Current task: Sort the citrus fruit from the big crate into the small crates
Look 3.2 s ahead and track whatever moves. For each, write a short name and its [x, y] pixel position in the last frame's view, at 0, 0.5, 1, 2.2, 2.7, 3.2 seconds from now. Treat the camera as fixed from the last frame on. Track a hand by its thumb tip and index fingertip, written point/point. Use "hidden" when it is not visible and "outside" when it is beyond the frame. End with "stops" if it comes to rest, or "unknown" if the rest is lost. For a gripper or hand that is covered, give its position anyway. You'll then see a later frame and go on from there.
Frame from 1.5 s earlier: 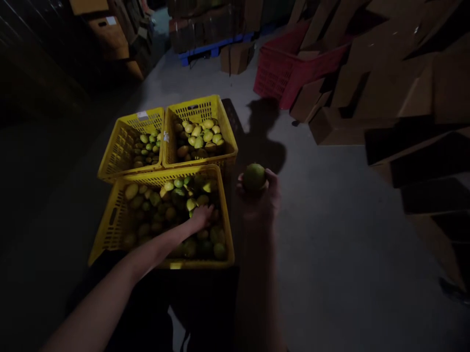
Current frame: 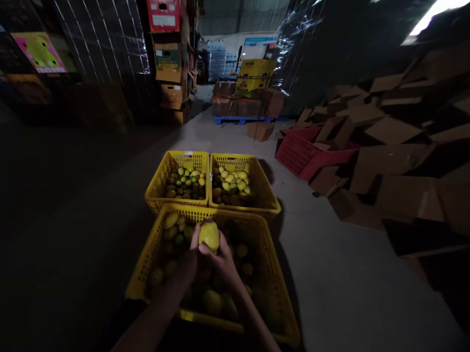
large yellow lemon: [209, 236] [230, 232] stops
right hand: [202, 246]/[207, 226] [225, 234]/[225, 229] [225, 238]/[235, 220] [237, 228]/[225, 227] [236, 229]/[230, 234] [240, 225]/[231, 234]

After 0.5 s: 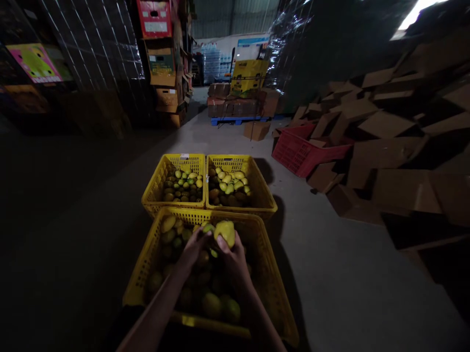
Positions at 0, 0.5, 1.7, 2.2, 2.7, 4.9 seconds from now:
left hand: [212, 232]/[210, 231] [212, 236]/[206, 220] [195, 220]/[204, 218] [197, 220]/[204, 218] [194, 221]/[210, 230] [175, 217]/[177, 217]
right hand: [219, 236]/[220, 230] [220, 240]/[229, 222] [231, 230]/[219, 229] [231, 230]/[225, 236] [234, 227]/[225, 236] [242, 222]/[239, 220]

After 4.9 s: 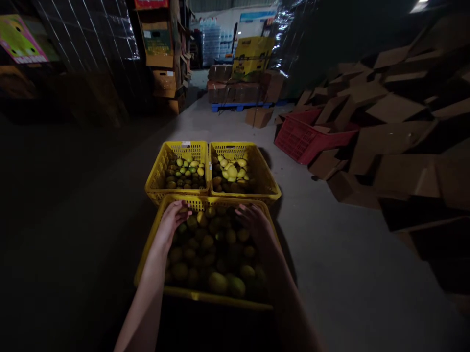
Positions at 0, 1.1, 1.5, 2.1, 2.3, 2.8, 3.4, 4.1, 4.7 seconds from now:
large green citrus: hidden hidden [192, 204] [168, 212] [171, 210] [196, 209] [200, 213] [197, 224] [220, 208]
small green citrus: hidden hidden hidden hidden [222, 209] [220, 209] [221, 208] [201, 209] [199, 206]
left hand: [183, 203]/[184, 202] [192, 209]/[191, 207] [182, 200]/[192, 199] [165, 209]/[169, 200] [160, 205]/[169, 201] [204, 215]/[197, 200] [204, 218]/[200, 200] [195, 206]/[200, 210] [204, 214]/[193, 199]

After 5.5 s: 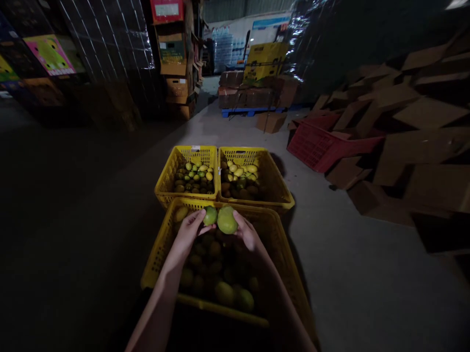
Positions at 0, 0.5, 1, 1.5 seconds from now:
large green citrus: [227, 220] [232, 214] [232, 210] [227, 212]
left hand: [207, 210]/[212, 214] [215, 221]/[206, 207] [204, 213]/[203, 206] [216, 218]/[210, 202]
right hand: [232, 210]/[223, 212] [224, 222]/[241, 209] [237, 218]/[242, 205] [232, 216]/[229, 203]

